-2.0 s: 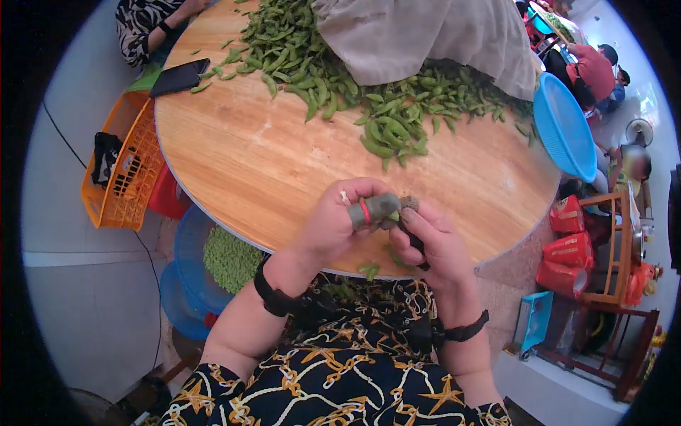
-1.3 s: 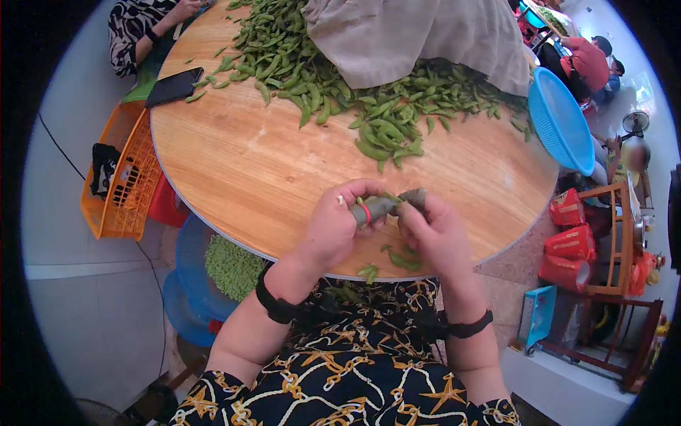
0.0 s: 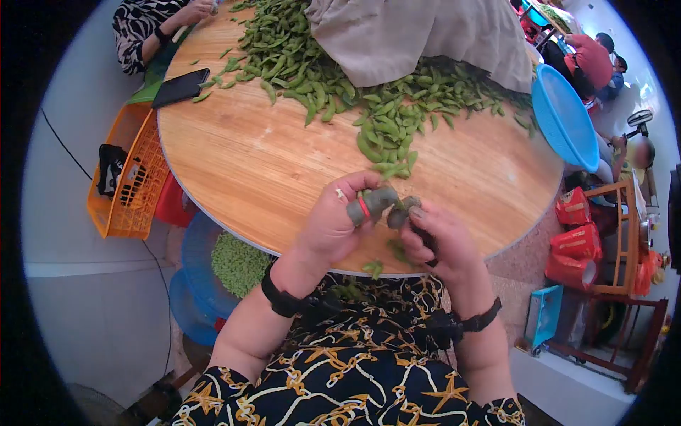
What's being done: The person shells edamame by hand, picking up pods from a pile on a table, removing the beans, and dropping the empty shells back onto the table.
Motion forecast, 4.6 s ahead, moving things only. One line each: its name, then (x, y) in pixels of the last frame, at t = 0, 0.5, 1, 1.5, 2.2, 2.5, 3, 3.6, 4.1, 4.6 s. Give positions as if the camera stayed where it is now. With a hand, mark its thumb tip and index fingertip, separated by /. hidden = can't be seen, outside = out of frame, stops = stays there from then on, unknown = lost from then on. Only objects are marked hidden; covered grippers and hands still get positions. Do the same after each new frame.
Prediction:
small dark-handled shelling knife: (425, 237) (406, 228) (409, 245) (412, 253) (424, 220) (420, 225) (435, 207) (438, 211) (419, 237) (417, 241)
green edamame pod: (397, 202) (394, 203) (389, 213) (391, 226) (402, 206) (399, 207) (407, 191) (414, 247) hidden hidden
green edamame pod: hidden hidden hidden hidden hidden hidden (385, 226) (397, 218) (395, 210) (393, 208)
left hand: (383, 196)/(391, 185) (389, 194)/(389, 192) (385, 194)/(391, 196) (390, 213)/(397, 218) (391, 199)/(396, 184) (391, 203)/(396, 188) (380, 197)/(398, 206) (390, 207)/(408, 206) (387, 201)/(391, 187) (389, 194)/(382, 197)
right hand: (414, 217)/(405, 225) (400, 213)/(395, 230) (405, 218)/(393, 235) (403, 224)/(393, 240) (406, 216)/(401, 228) (402, 216)/(404, 222) (416, 205)/(408, 210) (421, 206)/(417, 199) (407, 208)/(402, 229) (407, 209)/(403, 230)

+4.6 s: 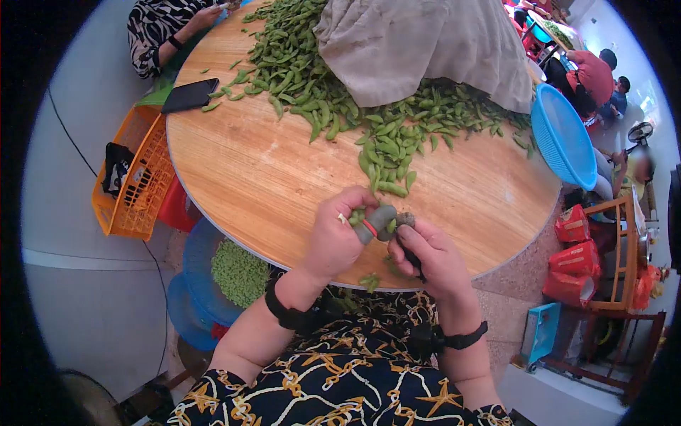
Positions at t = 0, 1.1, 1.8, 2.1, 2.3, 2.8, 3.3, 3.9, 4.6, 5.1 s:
small dark-handled shelling knife: (412, 258) (431, 219) (423, 257) (411, 207) (416, 206) (423, 245) (411, 244) (418, 224) (425, 202) (426, 226)
green edamame pod: (390, 226) (425, 207) (402, 262) (402, 262) (402, 262) hidden hidden hidden hidden hidden
green edamame pod: (392, 189) (392, 189) (392, 189) (389, 187) (388, 187) (390, 212) (391, 208) (386, 195) (398, 200) (401, 218)
handful of shelled green beans: (356, 217) hidden hidden (207, 260) hidden hidden hidden hidden hidden hidden
left hand: (386, 212)/(380, 214) (392, 233)/(397, 212) (312, 202)/(326, 193) (205, 251)/(201, 238) (190, 272)/(185, 257) (372, 203)/(387, 197) (398, 209)/(397, 205) (392, 198)/(397, 192) (392, 210)/(401, 182) (392, 212)/(399, 203)
right hand: (403, 227)/(399, 246) (409, 216)/(410, 225) (402, 280)/(396, 257) (400, 207)/(412, 204) (401, 204)/(412, 199) (405, 223)/(400, 228) (404, 222)/(402, 240) (403, 211)/(403, 218) (406, 198)/(406, 205) (416, 195)/(418, 203)

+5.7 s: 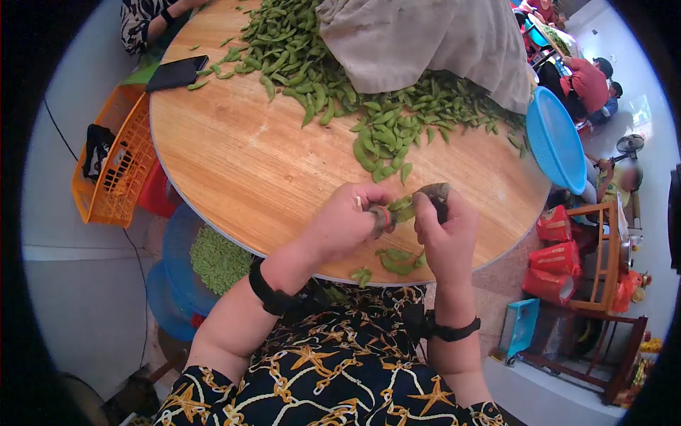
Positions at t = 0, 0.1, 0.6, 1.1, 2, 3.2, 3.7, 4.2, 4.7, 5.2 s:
small dark-handled shelling knife: (439, 209) (442, 211) (419, 180) (407, 236) (400, 217) (406, 242) (410, 241) (384, 184) (426, 238) (410, 240)
green edamame pod: (401, 209) (403, 212) (397, 254) hidden hidden hidden hidden hidden hidden hidden
green edamame pod: (405, 173) (405, 173) (400, 168) (388, 204) (384, 192) hidden hidden hidden hidden hidden
green edamame pod: hidden hidden hidden hidden hidden (389, 204) (391, 200) (399, 254) hidden hidden
green edamame pod: hidden hidden hidden hidden hidden hidden hidden (334, 156) (400, 204) (383, 191)
handful of shelled green beans: hidden hidden (351, 177) (352, 182) (355, 192) (357, 194) (368, 203) (370, 202) (372, 201) (359, 194)
left hand: (394, 215)/(404, 210) (391, 215)/(402, 214) (366, 182)/(377, 164) (381, 195)/(379, 189) (366, 190)/(378, 179) (386, 194)/(386, 192) (396, 206)/(396, 201) (332, 160)/(339, 142) (397, 214)/(404, 202) (385, 201)/(384, 190)
right hand: (420, 198)/(419, 208) (422, 200)/(419, 210) (406, 183)/(413, 175) (403, 210)/(395, 226) (392, 190)/(385, 201) (405, 216)/(394, 234) (402, 210)/(393, 221) (381, 191)/(383, 182) (414, 206)/(403, 211) (405, 213)/(392, 225)

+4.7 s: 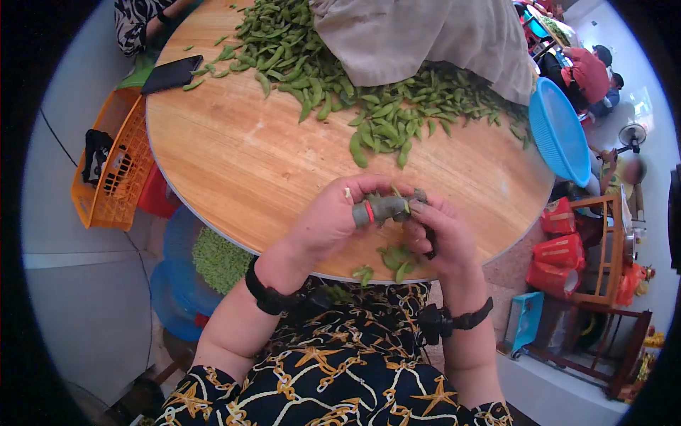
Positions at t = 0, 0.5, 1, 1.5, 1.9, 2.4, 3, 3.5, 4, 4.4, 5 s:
small dark-handled shelling knife: (429, 234) (412, 238) (414, 216) (392, 160) (408, 173) (432, 240) (414, 182) (417, 240) (416, 245) (418, 225) (424, 212)
green edamame pod: (401, 200) (384, 187) (386, 191) (409, 247) hidden hidden hidden hidden hidden hidden hidden
green edamame pod: (358, 153) (358, 153) (358, 153) (357, 151) (389, 162) (391, 173) (393, 174) (383, 183) (393, 191) (393, 196) (398, 195)
handful of shelled green beans: (371, 198) (359, 191) (363, 195) (326, 188) (331, 189) (338, 190) (349, 191) (359, 193) (364, 200) (374, 205) (370, 197)
left hand: (398, 211)/(406, 198) (385, 197)/(384, 185) (394, 204)/(393, 193) (329, 155)/(333, 141) (368, 189)/(375, 182) (344, 157)/(351, 158) (357, 167)/(366, 164) (387, 200)/(386, 193) (399, 205)/(397, 199) (406, 212)/(402, 209) (395, 207)/(402, 192)
right hand: (415, 202)/(405, 207) (406, 209)/(394, 222) (398, 206)/(391, 212) (378, 164)/(387, 160) (402, 178)/(412, 174) (411, 252)/(409, 241) (404, 185)/(414, 177) (416, 214)/(403, 230) (409, 214)/(402, 232) (403, 222)/(397, 238) (409, 211)/(401, 228)

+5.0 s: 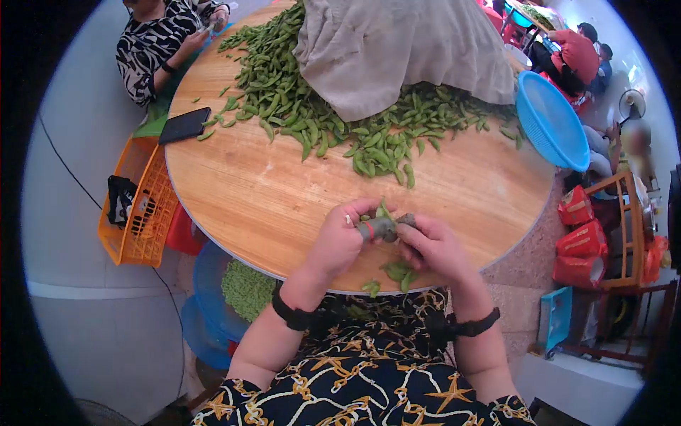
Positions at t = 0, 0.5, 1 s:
small dark-handled shelling knife: (415, 225) (419, 215) (430, 244)
green edamame pod: (384, 213) (394, 220) (403, 229)
left hand: (387, 224)/(393, 210) (387, 231)/(387, 197) (391, 229)/(395, 212)
right hand: (399, 226)/(396, 242) (397, 217)/(397, 221) (414, 208)/(415, 212)

